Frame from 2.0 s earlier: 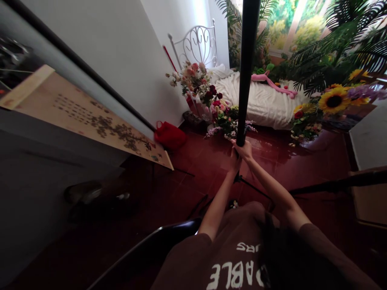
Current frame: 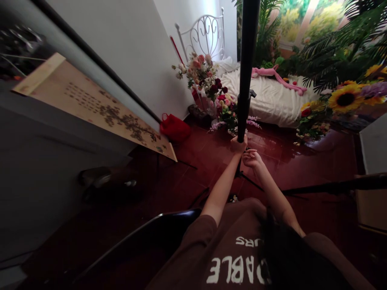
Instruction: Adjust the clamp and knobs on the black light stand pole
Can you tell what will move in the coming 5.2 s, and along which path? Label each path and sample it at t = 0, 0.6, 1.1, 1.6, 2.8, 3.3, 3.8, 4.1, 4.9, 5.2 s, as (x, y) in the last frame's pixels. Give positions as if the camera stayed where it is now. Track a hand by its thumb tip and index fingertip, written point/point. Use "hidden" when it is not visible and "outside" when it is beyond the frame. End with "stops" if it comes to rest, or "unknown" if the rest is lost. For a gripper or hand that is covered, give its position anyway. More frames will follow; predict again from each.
black light stand pole: (243, 109) (267, 134) stops
black light stand pole with hanging plug: (339, 187) (339, 187) (339, 187) outside outside outside outside outside (351, 184) (351, 184)
left hand: (245, 133)/(245, 139) (240, 159)/(237, 155) (337, 185)/(333, 175) (358, 190)/(350, 187) (359, 187)/(349, 189) (353, 186)/(343, 187) (354, 187)/(344, 188) (355, 187)/(343, 187) (283, 177)/(282, 174) (240, 158)/(232, 157)
right hand: (247, 150)/(255, 154) (289, 185)/(290, 183) (362, 202)/(344, 199) (352, 197)/(351, 198) outside (367, 200)/(363, 196) (359, 194)/(348, 204) (349, 198)/(358, 204) (316, 192)/(313, 185) (279, 175)/(274, 171)

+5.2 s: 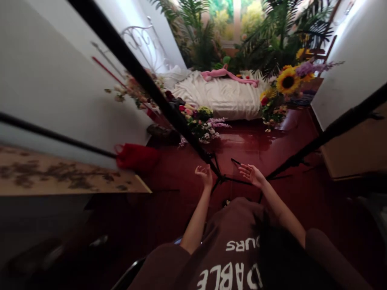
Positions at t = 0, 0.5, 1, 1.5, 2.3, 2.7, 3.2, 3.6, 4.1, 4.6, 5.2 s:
black light stand pole: (178, 122) (184, 116) (187, 116) (188, 113) (183, 115) (185, 116) (183, 118) (183, 119) (182, 122) (197, 140) (197, 140)
black light stand pole with hanging plug: (320, 141) (320, 141) (320, 141) (320, 141) (320, 141) (320, 141) (320, 141) (320, 141) (320, 141) (320, 141) (333, 130)
left hand: (208, 165)/(200, 166) (204, 144)/(206, 148) stops
right hand: (248, 167)/(242, 165) (213, 153)/(216, 159) (205, 154)/(211, 156) (182, 135)/(188, 113) (184, 143)/(188, 127) (183, 143)/(188, 131) (207, 157)/(211, 151) (210, 150)/(212, 159) (209, 156)/(211, 157) (269, 176)/(268, 173) (312, 164)/(301, 167)

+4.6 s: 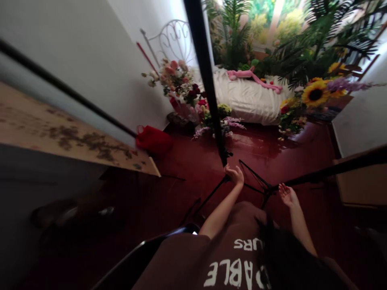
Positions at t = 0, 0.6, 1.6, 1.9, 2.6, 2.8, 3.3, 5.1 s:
black light stand pole with hanging plug: (330, 171) (372, 156) (369, 154) (374, 152) (380, 154) (376, 156) (372, 156) (326, 175)
left hand: (235, 167)/(229, 163) (336, 182)/(328, 172) (332, 176)/(323, 177) (333, 177)/(324, 178) (331, 182)/(324, 178) (332, 181)/(325, 178) (336, 181)/(327, 178) (227, 162)/(222, 165)
right hand: (284, 187)/(284, 184) (338, 185)/(324, 186) (349, 182)/(370, 175) unknown

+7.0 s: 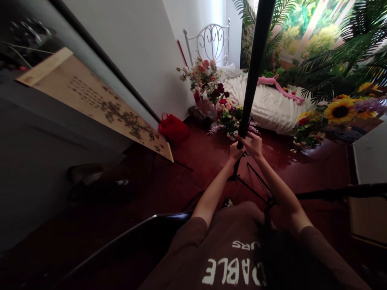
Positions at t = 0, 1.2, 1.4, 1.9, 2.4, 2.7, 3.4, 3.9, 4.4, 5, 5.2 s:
black light stand pole: (247, 111) (245, 111) (245, 110) (245, 111) (243, 135) stops
black light stand pole with hanging plug: (345, 193) (345, 193) (345, 193) (345, 193) (345, 193) (345, 193) outside outside outside outside outside
right hand: (237, 138)/(240, 138) (249, 150)/(247, 160) (249, 152)/(252, 158) (248, 153)/(251, 153) (291, 183)/(289, 180) (317, 209)/(317, 206) (352, 201)/(343, 207) (347, 208)/(350, 204) (343, 197)/(347, 195) (373, 187)/(373, 184) outside

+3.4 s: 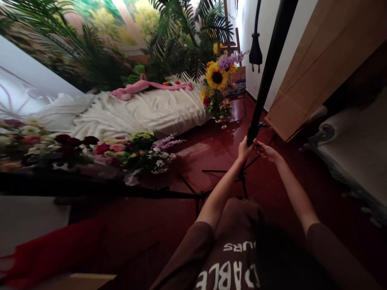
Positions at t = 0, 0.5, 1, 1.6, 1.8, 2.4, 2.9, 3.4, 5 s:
black light stand pole with hanging plug: (258, 113) (258, 112) (260, 109) (260, 109) (260, 106) (258, 108) (257, 110) (256, 111) (249, 150)
left hand: (256, 140)/(253, 140) (255, 141)/(253, 139) (255, 141)/(253, 139) (254, 143)/(253, 138) (254, 142)/(253, 139) (255, 141)/(253, 140) (255, 140)/(253, 141) (256, 141)/(253, 141) outside
right hand: (256, 141)/(257, 148) (258, 147)/(257, 144) (250, 145)/(251, 140) (250, 127)/(251, 123) (253, 116)/(254, 110) (259, 138)/(257, 130) (259, 143)/(257, 148) (256, 142)/(258, 147) unknown

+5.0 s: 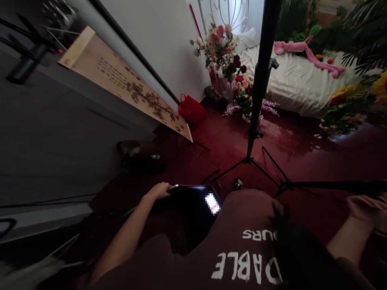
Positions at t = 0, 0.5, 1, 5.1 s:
black panel with silver rim: (187, 205) (190, 212) (192, 209) (153, 180)
smartphone: (212, 203) (212, 203) (212, 203) (112, 210)
left hand: (167, 196)/(169, 195) (178, 193)/(183, 194) (191, 190)/(197, 186) (90, 208)/(106, 197)

